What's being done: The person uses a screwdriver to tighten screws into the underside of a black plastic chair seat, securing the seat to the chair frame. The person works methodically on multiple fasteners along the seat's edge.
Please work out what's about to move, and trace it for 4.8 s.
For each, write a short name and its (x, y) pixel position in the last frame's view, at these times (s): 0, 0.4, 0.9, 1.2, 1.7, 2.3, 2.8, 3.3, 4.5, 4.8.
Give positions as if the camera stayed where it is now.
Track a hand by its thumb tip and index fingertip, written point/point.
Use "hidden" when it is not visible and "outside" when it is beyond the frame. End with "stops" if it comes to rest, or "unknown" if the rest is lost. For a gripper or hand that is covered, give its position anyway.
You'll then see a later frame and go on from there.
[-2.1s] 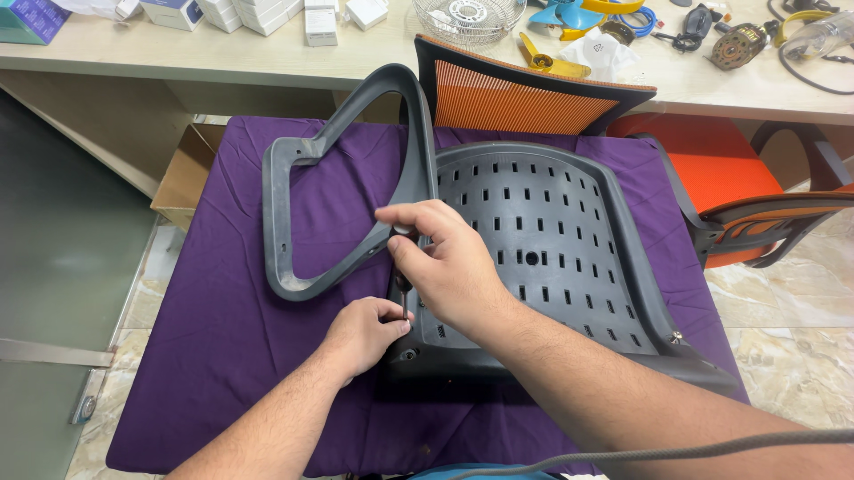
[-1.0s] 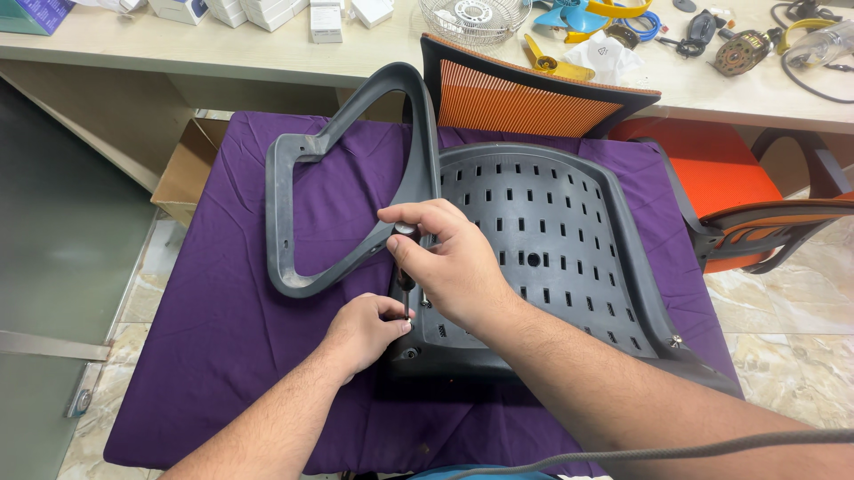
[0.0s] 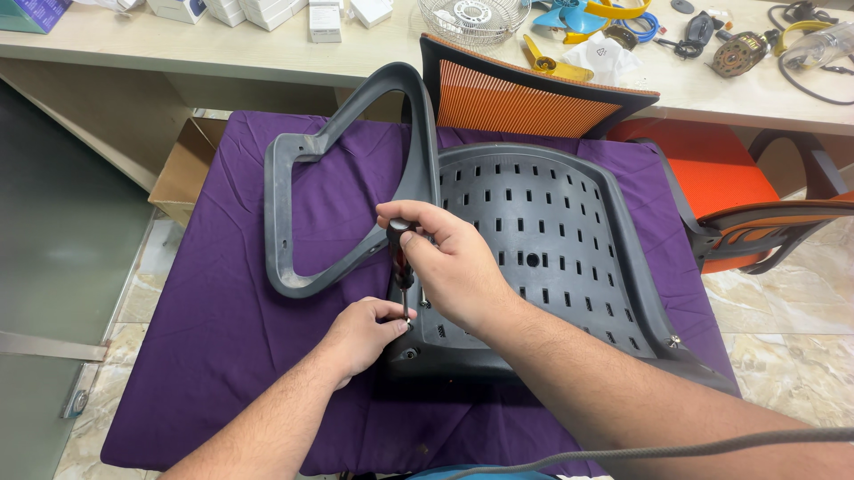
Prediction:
right hand: (400, 235)/(375, 212) (404, 233)/(378, 210) (404, 240)/(383, 215) (409, 232)/(381, 208) (389, 241)/(374, 212) (404, 243)/(388, 210) (409, 238)/(386, 206) (413, 244)/(395, 205) (397, 245)/(382, 215) (398, 242)/(380, 213)

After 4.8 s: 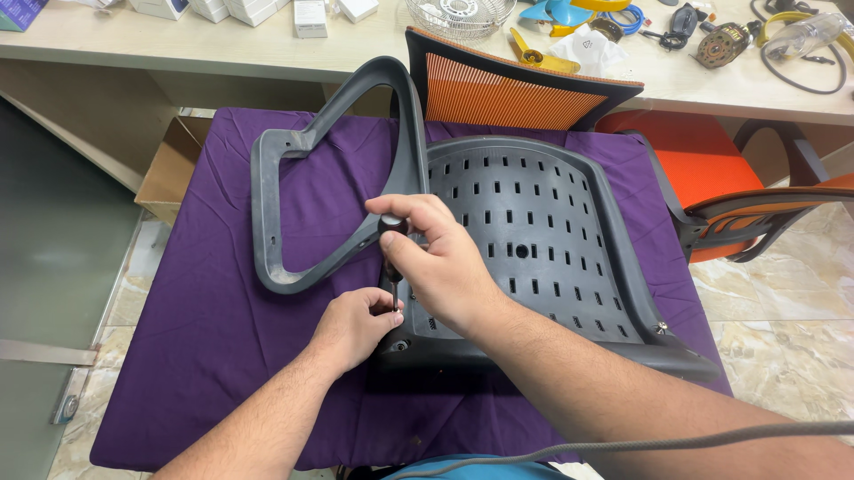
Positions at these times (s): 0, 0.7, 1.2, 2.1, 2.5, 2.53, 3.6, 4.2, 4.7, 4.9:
black and red screwdriver: (392, 261) (393, 261) (403, 255) (495, 251) (500, 257) (500, 257) (451, 257) (430, 258) (433, 253) (429, 258)
silver screw: hidden hidden hidden (433, 295) (425, 281) (425, 281) (394, 334) (398, 345) stops
left hand: (400, 316)/(397, 308) (406, 317)/(391, 314) (406, 323)/(392, 322) (434, 304)/(427, 265) (418, 288)/(422, 271) (417, 287)/(420, 273) (395, 326)/(397, 319) (391, 346)/(397, 331) (397, 341)/(401, 333) (396, 341)/(404, 331)
right hand: (389, 237)/(371, 208) (391, 243)/(377, 206) (409, 237)/(390, 198) (489, 247)/(496, 203) (493, 252)/(495, 212) (493, 252)/(495, 213) (447, 247)/(450, 203) (432, 243)/(436, 195) (434, 239)/(440, 181) (421, 245)/(426, 189)

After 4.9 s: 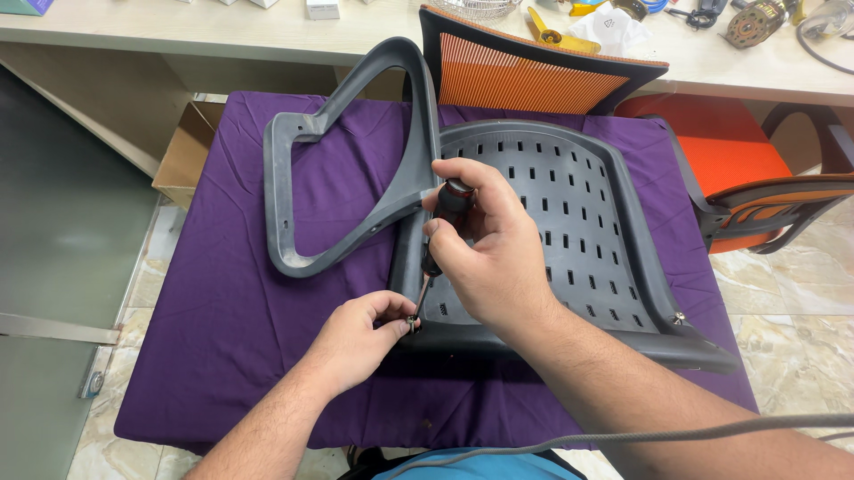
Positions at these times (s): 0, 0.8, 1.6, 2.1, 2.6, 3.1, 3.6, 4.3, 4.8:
black and red screwdriver: (440, 240) (411, 249) (420, 245) (417, 246) (418, 246) (416, 245) (415, 245) (420, 247) (409, 252)
left hand: (407, 324)/(414, 314) (352, 304)/(363, 282) (418, 328)/(413, 326) (414, 331)/(409, 330) (417, 326)/(419, 324) (413, 326)/(420, 319) (407, 331)/(403, 329) (425, 293)/(414, 267) (414, 261)/(416, 237)
right hand: (432, 226)/(438, 168) (420, 239)/(391, 177) (414, 229)/(402, 173) (419, 229)/(397, 176) (412, 235)/(405, 177) (426, 225)/(396, 169) (417, 235)/(402, 178) (401, 241)/(404, 210) (410, 230)/(395, 186)

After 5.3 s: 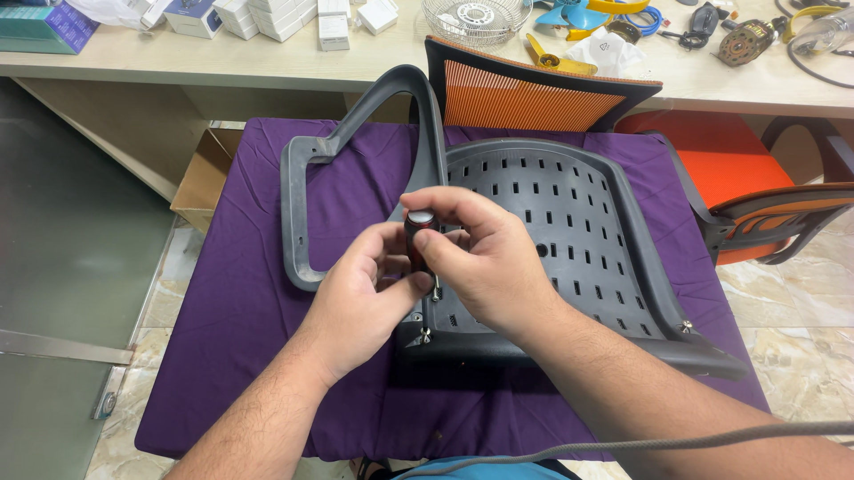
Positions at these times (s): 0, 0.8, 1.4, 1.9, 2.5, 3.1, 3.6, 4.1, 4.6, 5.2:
left hand: (429, 274)/(423, 235) (432, 261)/(425, 242) (424, 265)/(414, 233) (426, 258)/(427, 241) (427, 268)/(423, 246) (423, 256)/(430, 232) (417, 259)/(424, 239) (420, 257)/(436, 233) (427, 266)/(425, 249) (426, 262)/(423, 235)
right hand: (421, 239)/(405, 208) (419, 230)/(415, 204) (421, 234)/(415, 209) (429, 225)/(417, 195) (422, 236)/(420, 206) (424, 227)/(412, 209) (424, 233)/(414, 212) (429, 234)/(414, 211) (424, 242)/(423, 218) (428, 241)/(420, 217)

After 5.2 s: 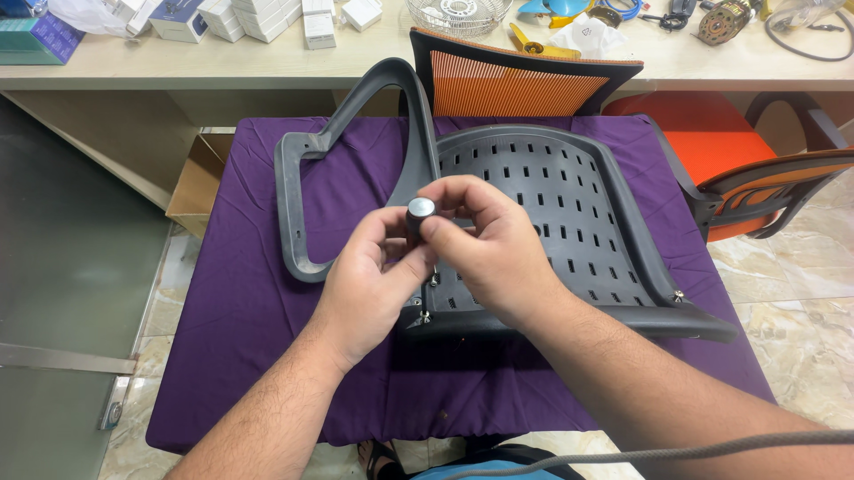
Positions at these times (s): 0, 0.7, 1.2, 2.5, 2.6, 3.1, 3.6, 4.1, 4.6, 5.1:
left hand: (429, 245)/(424, 220) (432, 259)/(422, 233) (429, 251)/(429, 232) (425, 249)/(423, 229) (422, 246)/(431, 225) (422, 243)/(426, 214) (423, 245)/(428, 222) (420, 243)/(434, 219) (430, 256)/(430, 234) (433, 246)/(446, 226)

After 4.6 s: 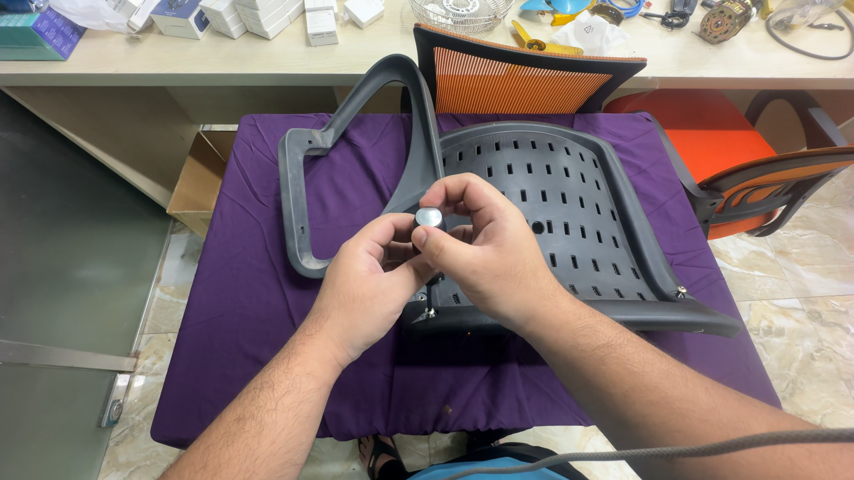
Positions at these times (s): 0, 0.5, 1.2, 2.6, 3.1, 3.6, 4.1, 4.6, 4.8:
black and red screwdriver: (430, 252) (435, 252) (429, 249) (428, 245) (439, 241) (436, 240) (440, 244) (435, 242) (445, 244)
left hand: (434, 255)/(434, 233) (438, 244)/(450, 225) (427, 246)/(437, 220) (446, 246)/(434, 216) (445, 250)/(442, 227) (446, 266)/(439, 232) (444, 263)/(444, 248) (444, 261)/(442, 237) (443, 265)/(447, 248)
right hand: (424, 235)/(425, 209) (438, 221)/(416, 202) (432, 215)/(414, 201) (431, 216)/(419, 195) (433, 223)/(424, 193) (436, 230)/(426, 201) (426, 234)/(433, 203) (438, 232)/(423, 193) (436, 237)/(431, 205)

